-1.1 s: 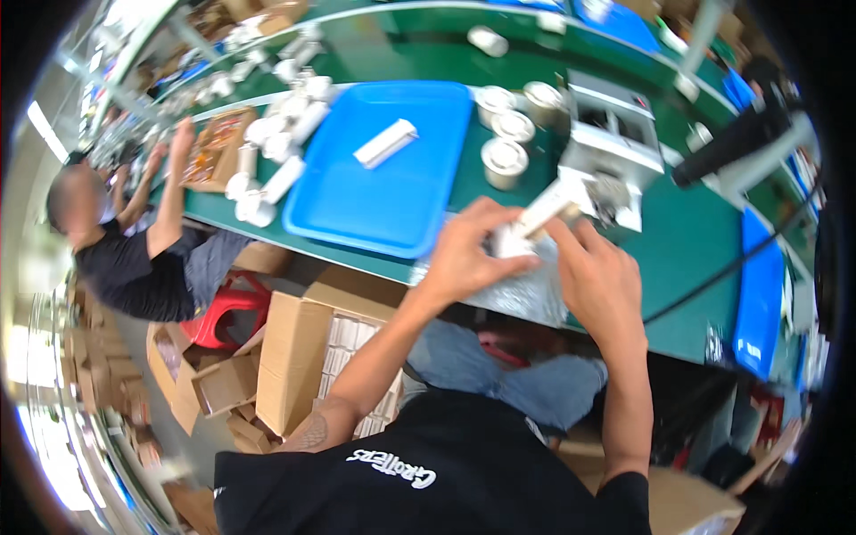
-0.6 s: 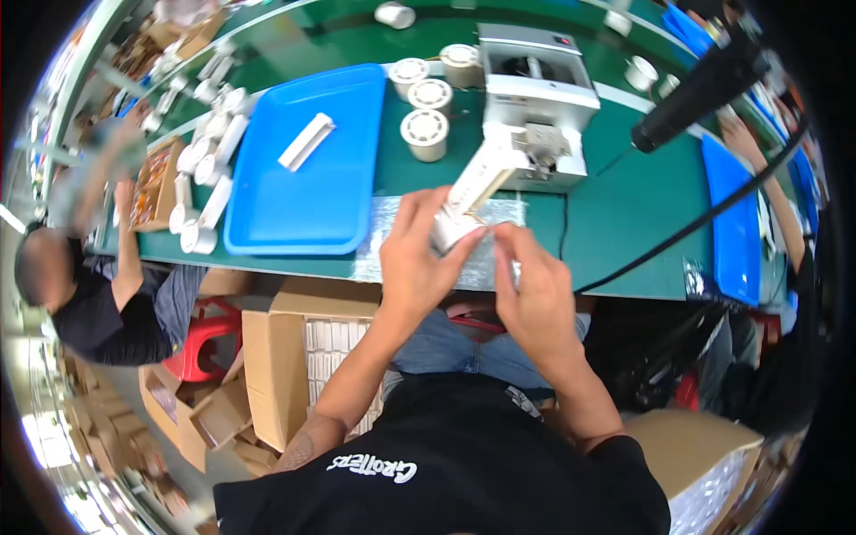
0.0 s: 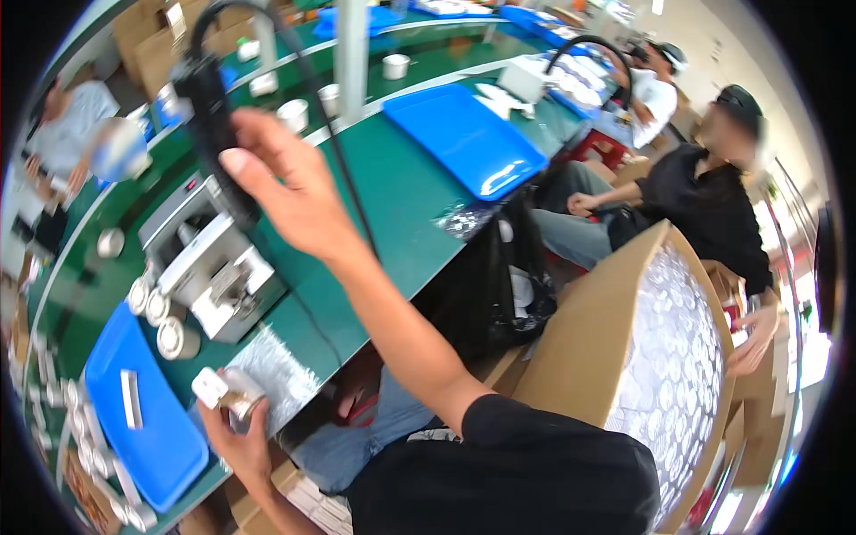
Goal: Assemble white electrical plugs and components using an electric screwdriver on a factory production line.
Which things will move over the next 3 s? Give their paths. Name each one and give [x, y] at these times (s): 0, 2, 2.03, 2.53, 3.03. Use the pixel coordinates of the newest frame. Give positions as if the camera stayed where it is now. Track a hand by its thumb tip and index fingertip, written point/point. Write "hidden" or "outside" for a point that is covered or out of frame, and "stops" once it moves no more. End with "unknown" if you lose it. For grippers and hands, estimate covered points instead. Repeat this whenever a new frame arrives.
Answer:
white mini fan with attached handle: [230, 393] [201, 369] [203, 371] [235, 352] [236, 350]
black electric screwdriver: [214, 134] [114, 235] [114, 224] [180, 349] [167, 363]
left hand: [262, 405]/[219, 380] [242, 380]/[214, 362] [244, 383]/[217, 365] [269, 374]/[220, 350] [271, 374]/[222, 349]
right hand: [231, 184]/[258, 107] [54, 267]/[72, 189] [54, 267]/[72, 189] [125, 394]/[95, 328] [124, 367]/[92, 289]

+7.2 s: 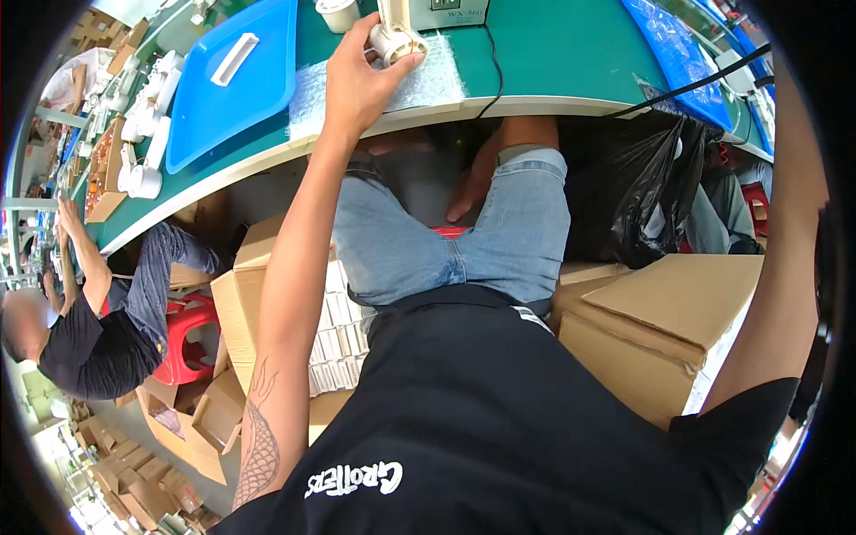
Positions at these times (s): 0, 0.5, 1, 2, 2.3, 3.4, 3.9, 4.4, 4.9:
white mini fan with attached handle: [395, 29] [396, 16] [394, 22] hidden hidden [285, 214] [269, 123] [428, 48] [432, 38]
left hand: [422, 54]/[382, 15] [420, 53]/[385, 15] [415, 58]/[382, 18] [408, 182]/[405, 171] [119, 158]/[136, 136] [282, 208]/[275, 185] [310, 171]/[288, 100] [439, 89]/[416, 47] [445, 74]/[424, 27]

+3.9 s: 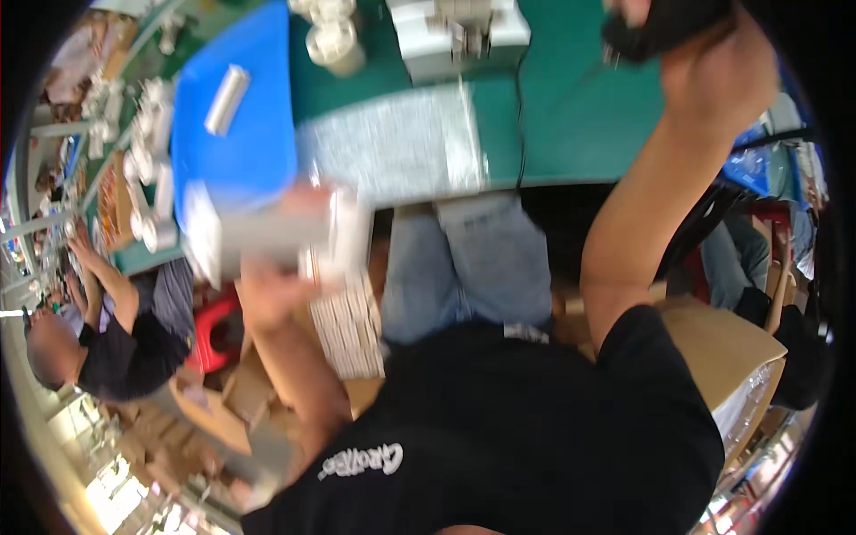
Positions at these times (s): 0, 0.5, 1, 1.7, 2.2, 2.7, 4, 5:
white mini fan with attached handle: [288, 234] [455, 108] [460, 97] [442, 85] [460, 78] stops
black electric screwdriver: [669, 24] [692, 30] outside outside outside outside hidden outside
left hand: [334, 282]/[302, 203] [464, 164]/[441, 107] [472, 147]/[451, 82] [466, 143]/[437, 81] [477, 132]/[445, 67] stops

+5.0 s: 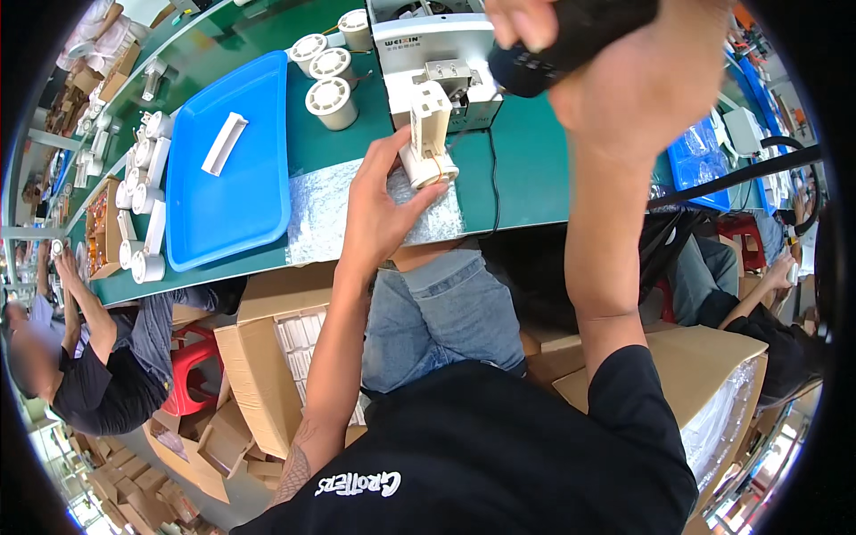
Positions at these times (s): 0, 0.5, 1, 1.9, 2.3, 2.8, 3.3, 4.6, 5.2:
white mini fan with attached handle: [428, 140] [427, 140] [413, 143] [413, 143] [419, 143] [417, 144] [419, 135] [265, 7] [219, 6]
black electric screwdriver: [575, 33] [484, 45] [570, 4] [481, 15] [481, 50] [455, 54] [479, 14] outside outside
left hand: [441, 189]/[414, 132] [442, 190]/[417, 132] [436, 188]/[411, 144] [435, 190]/[409, 134] [438, 188]/[410, 129] [439, 191]/[412, 131] [437, 187]/[414, 134] [268, 11]/[260, 25] [239, 158]/[227, 141]

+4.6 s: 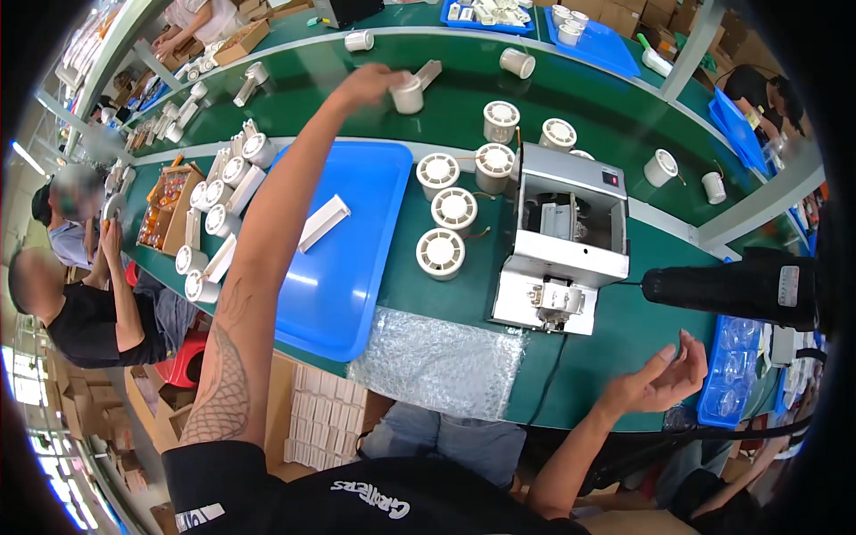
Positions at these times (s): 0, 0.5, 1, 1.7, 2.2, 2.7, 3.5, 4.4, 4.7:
white mini fan with attached handle: [412, 88] [371, 112] [389, 91] [160, 299] [182, 261] [185, 285] stops
white plastic fan handle shell: [322, 222] [325, 230] [433, 349] [464, 327] [477, 332] [484, 367] [548, 360] [489, 350] [457, 349]
white cylindrical fan head: [440, 253] [440, 253] [440, 253] [440, 253] [440, 253] [440, 253] [424, 333] [427, 347] [417, 342]
left hand: [410, 78]/[397, 87] [334, 242]/[328, 216] [423, 90]/[398, 66] [167, 279]/[159, 292] [182, 254]/[182, 263] [461, 275]/[428, 232] [444, 359]/[446, 348] [448, 363]/[447, 337] [439, 365]/[432, 311]
right hand: [672, 347]/[696, 342] [485, 358]/[487, 334] [441, 367]/[445, 325] [462, 345]/[469, 315] [471, 346]/[482, 321] [474, 378]/[481, 344] [537, 365]/[561, 324] [476, 358]/[494, 317] [455, 355]/[460, 318]

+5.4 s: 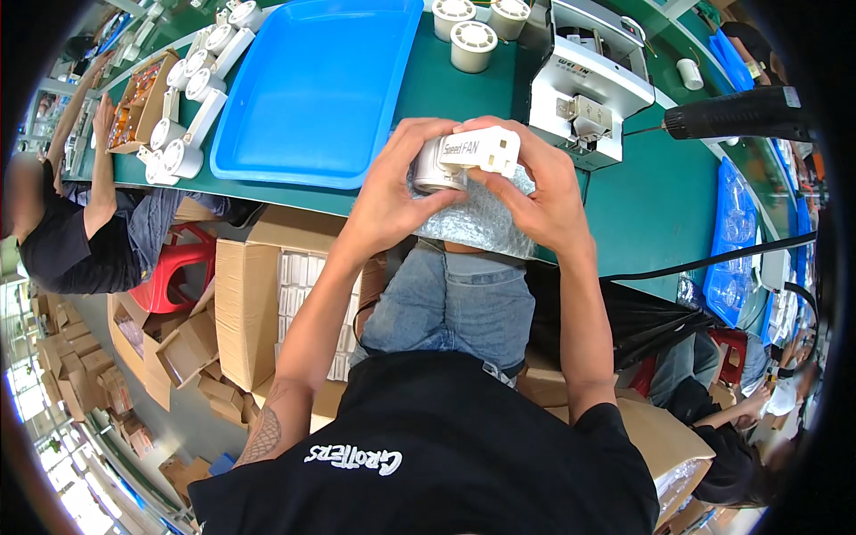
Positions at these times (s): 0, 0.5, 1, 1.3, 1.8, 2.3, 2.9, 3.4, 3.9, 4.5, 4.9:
black electric screwdriver: [740, 115] [740, 115] [740, 115] [740, 115] [740, 115] [758, 127] [729, 125] [753, 177] [709, 150] [683, 149] [722, 127]
white plastic fan handle shell: [477, 150] [469, 143] [474, 129] [461, 134] [458, 131] [453, 142] [531, 146] [544, 144] [544, 143] [541, 143] [533, 148]
white cylindrical fan head: [435, 166] [438, 166] [439, 166] [444, 171] [435, 175] [441, 186] [509, 181] [515, 178] [512, 179] [510, 178] [515, 184]
left hand: [462, 199]/[456, 130] [469, 196]/[453, 145] [468, 179]/[450, 136] [460, 187]/[445, 134] [456, 189]/[448, 135] [456, 203]/[450, 146] [517, 205]/[519, 145] [523, 205]/[521, 141] [524, 206]/[522, 141] [518, 202]/[517, 141] [520, 209]/[521, 148]
right hand: [481, 177]/[473, 129] [476, 169]/[473, 129] [453, 177]/[461, 143] [470, 190]/[477, 181] [463, 190]/[467, 173] [706, 128]/[737, 138] unknown

